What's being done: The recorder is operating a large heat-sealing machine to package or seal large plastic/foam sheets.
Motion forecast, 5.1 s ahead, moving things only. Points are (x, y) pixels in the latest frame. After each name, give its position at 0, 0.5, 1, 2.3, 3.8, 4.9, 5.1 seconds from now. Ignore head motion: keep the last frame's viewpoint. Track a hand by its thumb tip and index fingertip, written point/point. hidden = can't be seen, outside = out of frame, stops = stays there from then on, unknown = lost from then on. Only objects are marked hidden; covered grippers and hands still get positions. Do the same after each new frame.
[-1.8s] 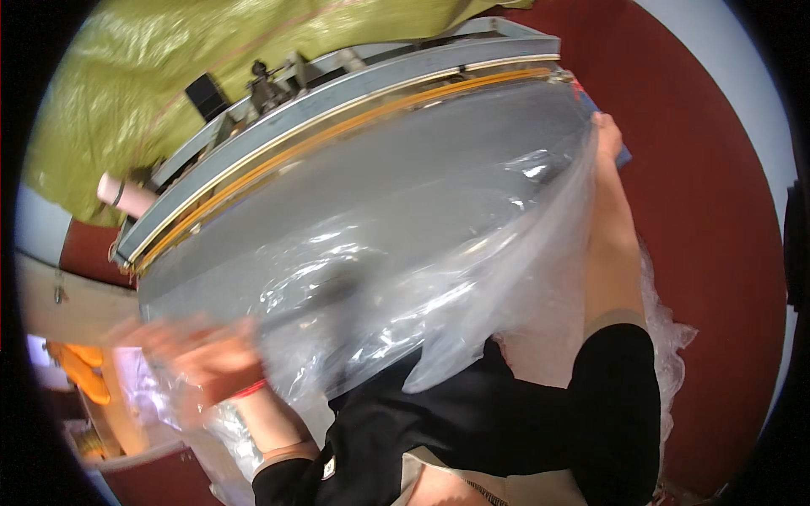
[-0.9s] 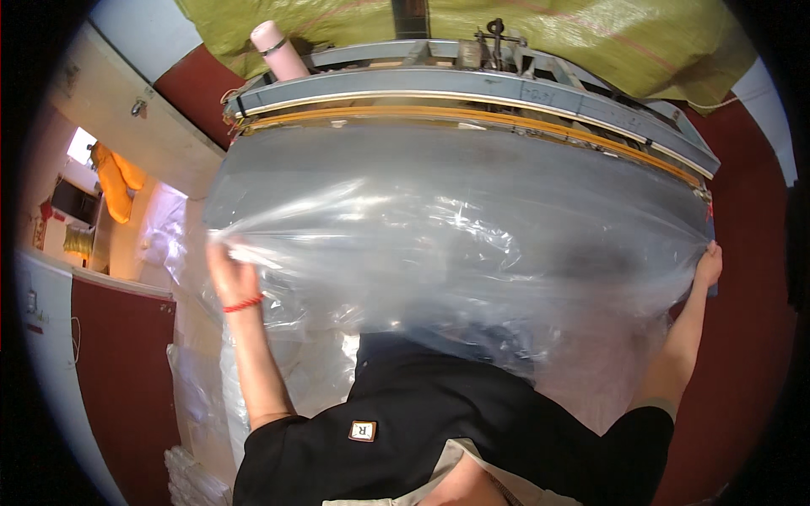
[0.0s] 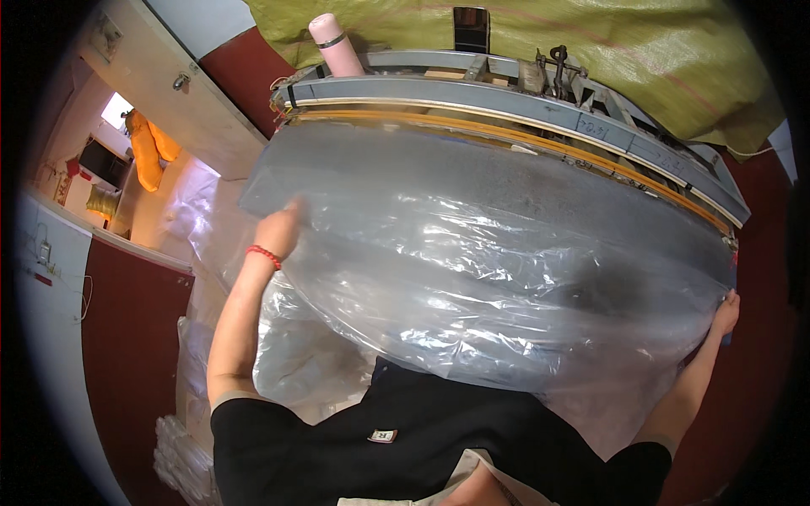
clear plastic sheet: (481, 285) (484, 289) (502, 278) (492, 252) (504, 281) (490, 274) (495, 271)
left hand: (293, 224)/(297, 201) (365, 196)/(359, 185) (376, 173)/(370, 171) (325, 128)/(323, 126) (375, 314)/(381, 305) (366, 211)/(365, 200) (373, 205)/(373, 195)
right hand: (733, 290)/(732, 293) (741, 306)/(738, 305) (752, 327)/(750, 323) (689, 172)/(697, 168) (720, 292)/(721, 302) stops

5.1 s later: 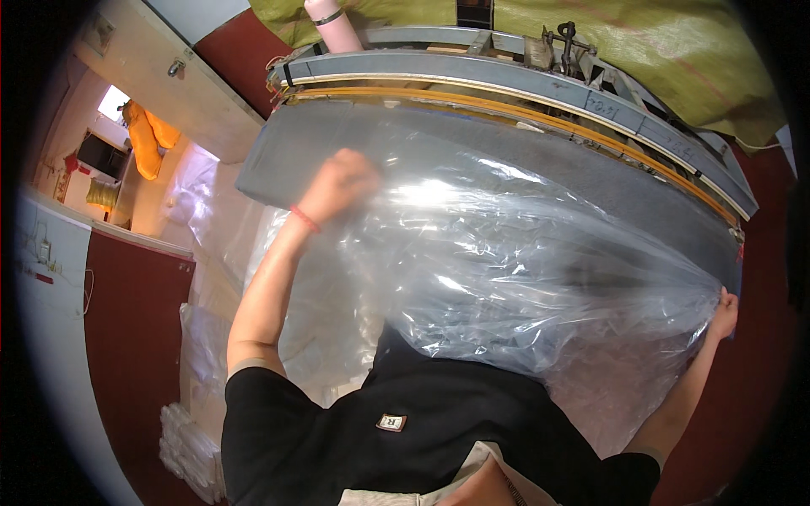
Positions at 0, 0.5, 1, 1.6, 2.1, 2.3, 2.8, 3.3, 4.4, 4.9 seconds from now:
clear plastic sheet: (500, 253) (507, 257) (532, 240) (533, 227) (521, 230) (503, 240) (466, 260) (548, 258) hidden hidden
clear plastic sheet: hidden hidden hidden hidden hidden hidden hidden hidden (503, 250) (549, 263)
left hand: (372, 185)/(373, 174) (398, 133)/(394, 128) (352, 90)/(361, 93) (352, 91)/(351, 98) (333, 103)/(331, 106) (354, 131)/(349, 135) (437, 200)/(429, 203) (422, 297)/(431, 286) (299, 131)/(281, 121) (592, 406)/(622, 376)
right hand: (726, 287)/(727, 298) (728, 296)/(727, 303) (744, 255)/(738, 257) (719, 207)/(719, 214) (726, 224)/(721, 231) (724, 301)/(717, 310) (599, 170)/(593, 158) (659, 109)/(653, 107) (735, 295)/(734, 298) (733, 285)/(731, 293)

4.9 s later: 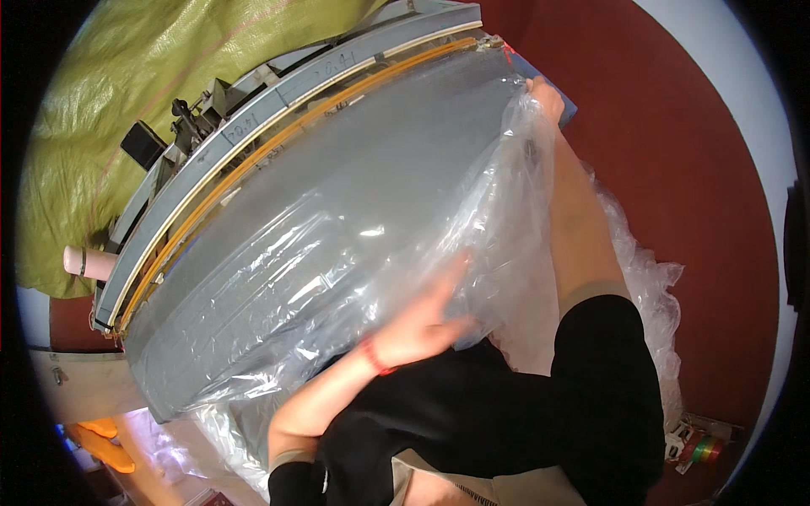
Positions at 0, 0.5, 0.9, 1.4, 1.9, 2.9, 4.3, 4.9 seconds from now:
clear plastic sheet: (367, 247) (380, 253) (376, 268) (355, 274) (293, 318) (305, 290) (318, 248) (310, 247)
left hand: (467, 337)/(469, 284) (404, 301)/(397, 298) (213, 343)/(223, 318) (321, 333)/(321, 313) (151, 445)/(143, 435) (184, 317)/(183, 319) (141, 301)/(147, 307) (136, 302)/(139, 300)
right hand: (529, 82)/(536, 88) (530, 82)/(535, 87) (533, 84)/(539, 89) (530, 81)/(536, 85) (529, 80)/(535, 82) (536, 79)/(540, 80) (461, 53)/(467, 61) (471, 47)/(472, 46)

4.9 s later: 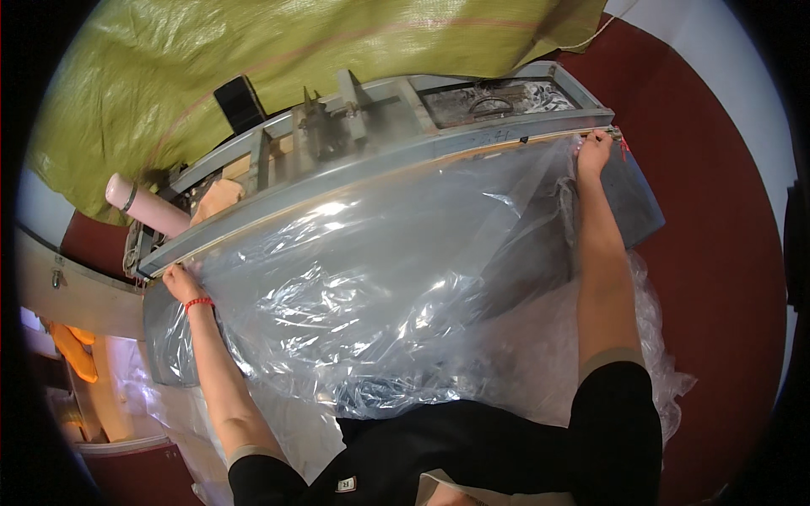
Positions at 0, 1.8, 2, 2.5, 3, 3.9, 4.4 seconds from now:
clear plastic sheet: (399, 285) (384, 327) (386, 339) (386, 347) (367, 356) (387, 332) (398, 331)
left hand: (176, 261)/(180, 261) (248, 277)/(234, 254) (215, 319)/(196, 304) (254, 388)/(253, 382) (170, 371)/(173, 352) (233, 312)/(228, 294) (230, 285)/(227, 277)
right hand: (591, 132)/(592, 132) (614, 193)/(617, 194) (615, 194)/(619, 195) (614, 191)/(618, 193) (618, 193)/(622, 196) (638, 217)/(640, 220) (658, 225)/(656, 227)

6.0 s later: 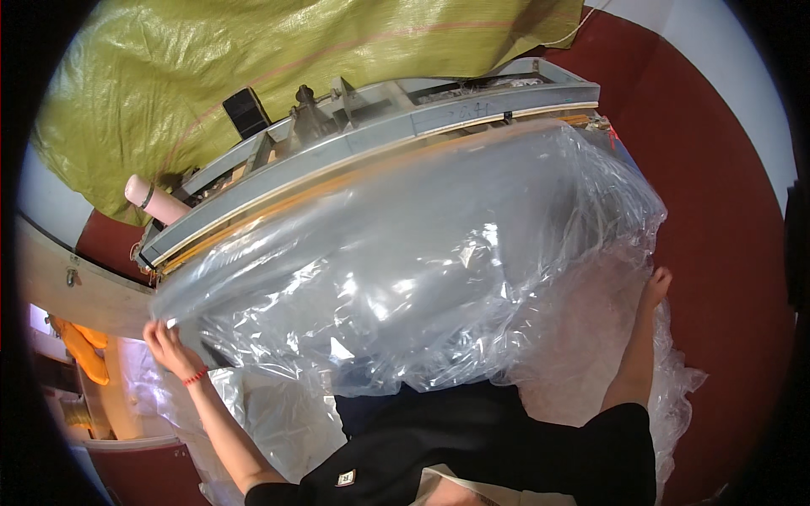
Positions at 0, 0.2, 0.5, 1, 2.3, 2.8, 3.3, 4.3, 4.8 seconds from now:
clear plastic sheet: (418, 272) (473, 289) (522, 292) (670, 358) hidden hidden hidden hidden hidden
clear plastic sheet: hidden hidden hidden (288, 393) (280, 419) (237, 434) (377, 371) (373, 288) (386, 282)
left hand: (163, 326)/(162, 324) (307, 355)/(307, 348) (415, 360)/(420, 344) (340, 352)/(337, 345) (379, 413)/(376, 408) (335, 385)/(329, 380) (317, 396)/(314, 387) (192, 285)/(180, 281) (179, 299)/(167, 293)
right hand: (655, 268)/(660, 267) (635, 316)/(642, 310) (619, 347)/(629, 342) (685, 338)/(695, 325) (359, 396)/(354, 393) (366, 389)/(374, 380) (686, 234)/(685, 226) (631, 130)/(638, 119) (597, 193)/(614, 172)

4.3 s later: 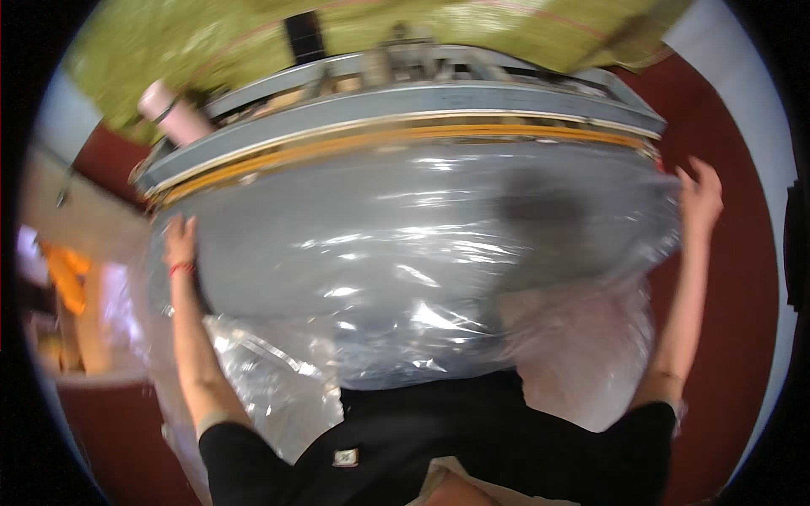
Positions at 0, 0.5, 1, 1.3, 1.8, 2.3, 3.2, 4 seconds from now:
clear plastic sheet: (424, 259) (423, 253) (366, 266) (334, 274) (268, 355) (255, 379) (539, 301) (514, 267)
left hand: (192, 220)/(179, 215) (173, 234)/(161, 225) (134, 290)/(126, 280) (199, 397)/(190, 398) outside (179, 388)/(175, 372) (237, 194)/(242, 193) (238, 227)/(242, 229)
right hand: (688, 170)/(697, 162) (635, 213)/(653, 198) (614, 183)/(632, 169) (642, 167)/(649, 154) (597, 134)/(610, 112) (412, 200)/(401, 178) (730, 257)/(733, 247) (658, 210)/(669, 197)

